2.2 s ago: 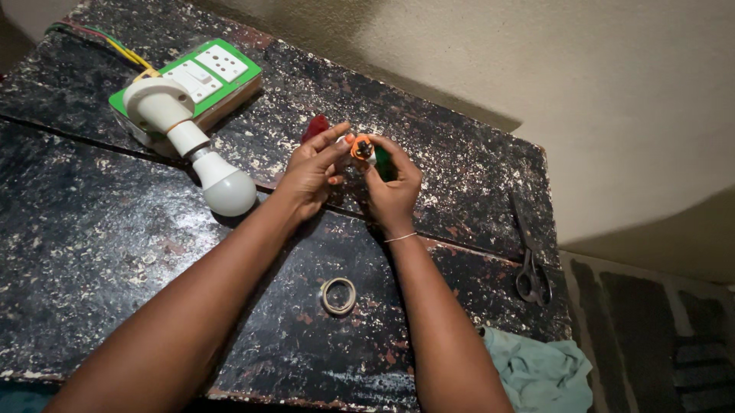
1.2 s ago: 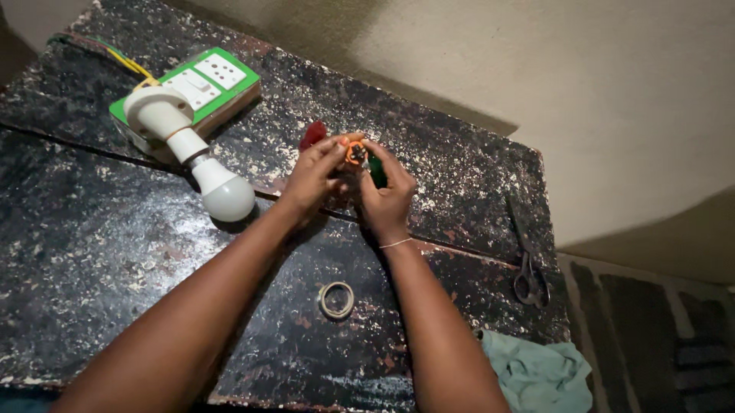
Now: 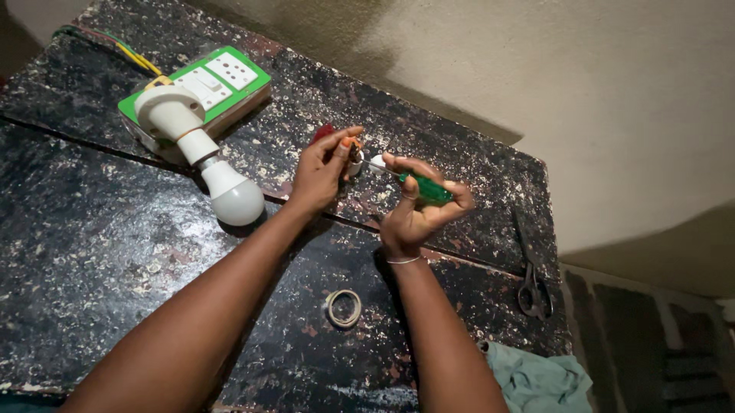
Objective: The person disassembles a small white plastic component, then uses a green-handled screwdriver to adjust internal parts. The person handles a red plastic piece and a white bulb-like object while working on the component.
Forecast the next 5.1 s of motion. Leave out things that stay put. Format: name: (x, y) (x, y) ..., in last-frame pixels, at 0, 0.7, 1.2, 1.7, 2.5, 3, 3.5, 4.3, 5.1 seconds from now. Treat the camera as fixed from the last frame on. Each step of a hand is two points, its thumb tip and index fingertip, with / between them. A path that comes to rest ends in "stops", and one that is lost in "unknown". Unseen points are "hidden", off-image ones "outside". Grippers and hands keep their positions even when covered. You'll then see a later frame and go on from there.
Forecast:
green-handled screwdriver: (416, 184) (410, 183) (407, 182) (404, 182) (395, 179) stops
left hand: (348, 140)/(361, 128) (350, 142)/(364, 134) (352, 142)/(365, 136) (350, 140)/(364, 138) (349, 146)/(359, 139) (340, 144)/(342, 125) (337, 141)/(340, 126) (339, 143)/(341, 129) (342, 144)/(345, 133)
right hand: (409, 178)/(440, 179) (404, 179)/(427, 182) (400, 180)/(424, 182) (389, 180)/(416, 176) (384, 174)/(411, 167) (392, 182)/(414, 167) (385, 176)/(413, 173) (386, 177)/(410, 165) (381, 178)/(403, 170)

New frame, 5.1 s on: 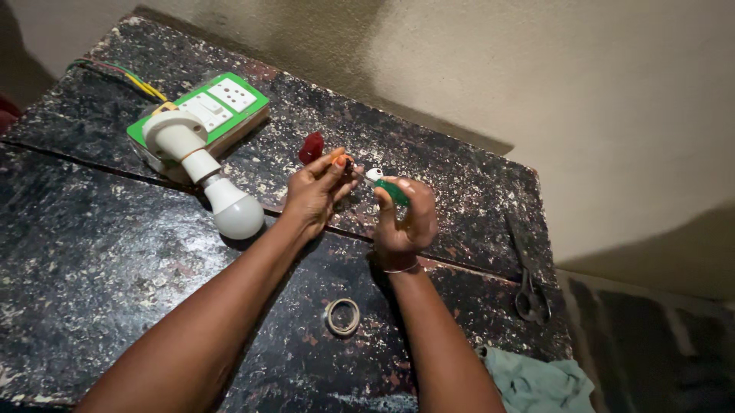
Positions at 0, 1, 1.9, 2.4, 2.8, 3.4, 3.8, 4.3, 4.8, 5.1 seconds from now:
green-handled screwdriver: (388, 188) (397, 192) (397, 193) (394, 193) (390, 192) (390, 193) (390, 192) (388, 192) (382, 194) (404, 190)
right hand: (377, 191)/(397, 182) (397, 202)/(420, 188) (392, 203)/(416, 191) (389, 203)/(411, 193) (383, 201)/(403, 192) (382, 200)/(404, 193) (383, 200)/(406, 191) (380, 200)/(403, 191) (370, 194)/(390, 195) (398, 183)/(411, 185)

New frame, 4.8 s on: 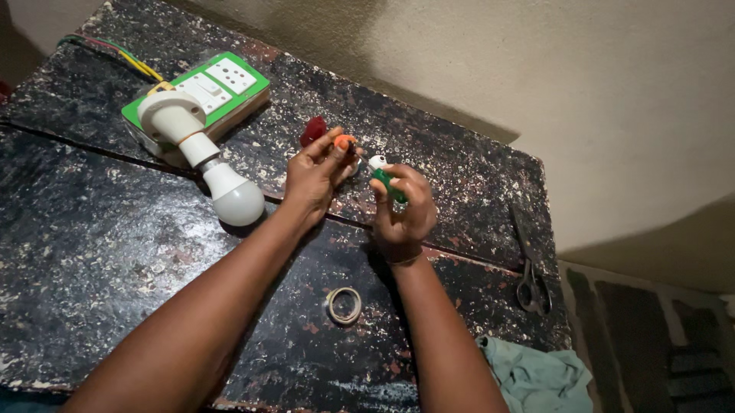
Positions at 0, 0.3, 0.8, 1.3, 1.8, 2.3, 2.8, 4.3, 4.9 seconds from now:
green-handled screwdriver: (386, 181) (408, 177) (398, 171) (403, 176) (402, 178) (400, 179) (397, 180) (405, 179) (400, 176)
right hand: (374, 181)/(394, 182) (403, 170)/(416, 172) (394, 178)/(418, 159) (398, 179)/(424, 167) (396, 179)/(421, 167) (392, 180)/(416, 167) (390, 181)/(413, 169) (399, 175)/(420, 169) (391, 175)/(411, 165)

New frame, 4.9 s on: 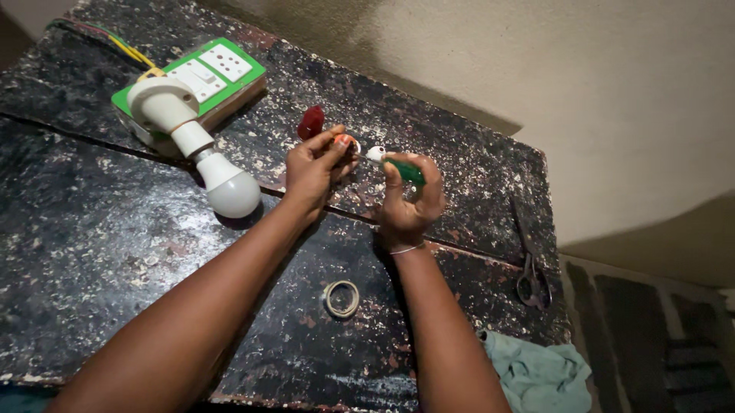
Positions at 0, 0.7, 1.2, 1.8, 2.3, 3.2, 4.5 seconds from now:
right hand: (388, 166)/(409, 156) (397, 165)/(421, 146) (397, 161)/(408, 149) (407, 183)/(421, 173) (392, 184)/(409, 174) (385, 178)/(397, 171) (384, 159)/(426, 151)

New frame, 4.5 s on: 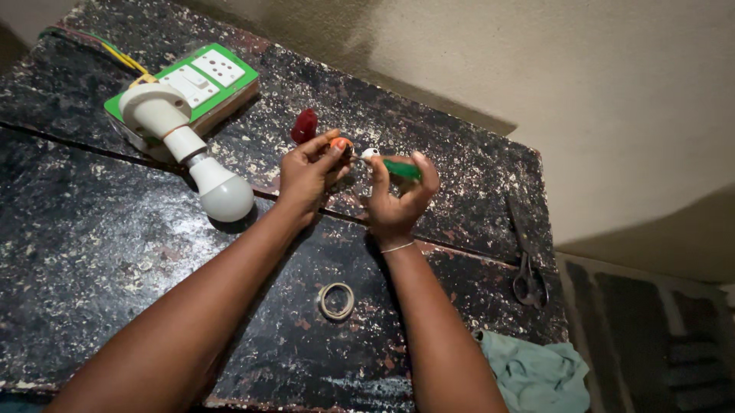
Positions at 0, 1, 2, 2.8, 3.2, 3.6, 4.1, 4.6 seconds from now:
small orange and black lamp socket: (341, 147) (338, 143) (356, 154) (355, 157) (357, 153) (378, 149) (373, 161) (375, 159)
green-handled screwdriver: (394, 168) (388, 170) (375, 183) (373, 189) (377, 188) (412, 177) (400, 176) (394, 174)
left hand: (338, 145)/(338, 132) (330, 141)/(332, 129) (348, 152)/(353, 141) (348, 152)/(350, 134) (347, 148)/(351, 136) (368, 167)/(361, 139) (372, 174)/(366, 150) (371, 174)/(373, 157)
right hand: (376, 163)/(416, 155) (382, 175)/(408, 162) (353, 170)/(363, 147) (351, 170)/(362, 152) (355, 167)/(366, 148) (390, 152)/(396, 134) (393, 153)/(379, 156) (392, 155)/(379, 154)

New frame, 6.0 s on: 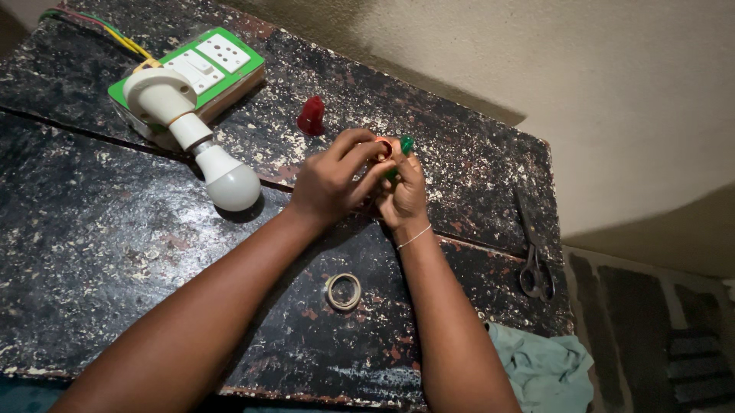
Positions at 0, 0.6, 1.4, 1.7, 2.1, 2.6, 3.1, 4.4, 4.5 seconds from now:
small orange and black lamp socket: (382, 148) (377, 143) (374, 140) (376, 141) (372, 140) stops
green-handled screwdriver: (400, 157) (408, 158) (405, 157) (410, 165) (399, 170) (392, 177) (385, 182) stops
left hand: (383, 163)/(379, 146) (360, 155)/(372, 131) (363, 146)/(359, 134) (363, 146)/(364, 139) (353, 140)/(365, 143) (351, 138)/(361, 140) (352, 137)/(363, 141) stops
right hand: (399, 144)/(384, 143) (405, 144)/(392, 135) (376, 150)/(384, 129) (375, 148)/(390, 133) (366, 149)/(390, 132) (366, 154)/(384, 144) stops

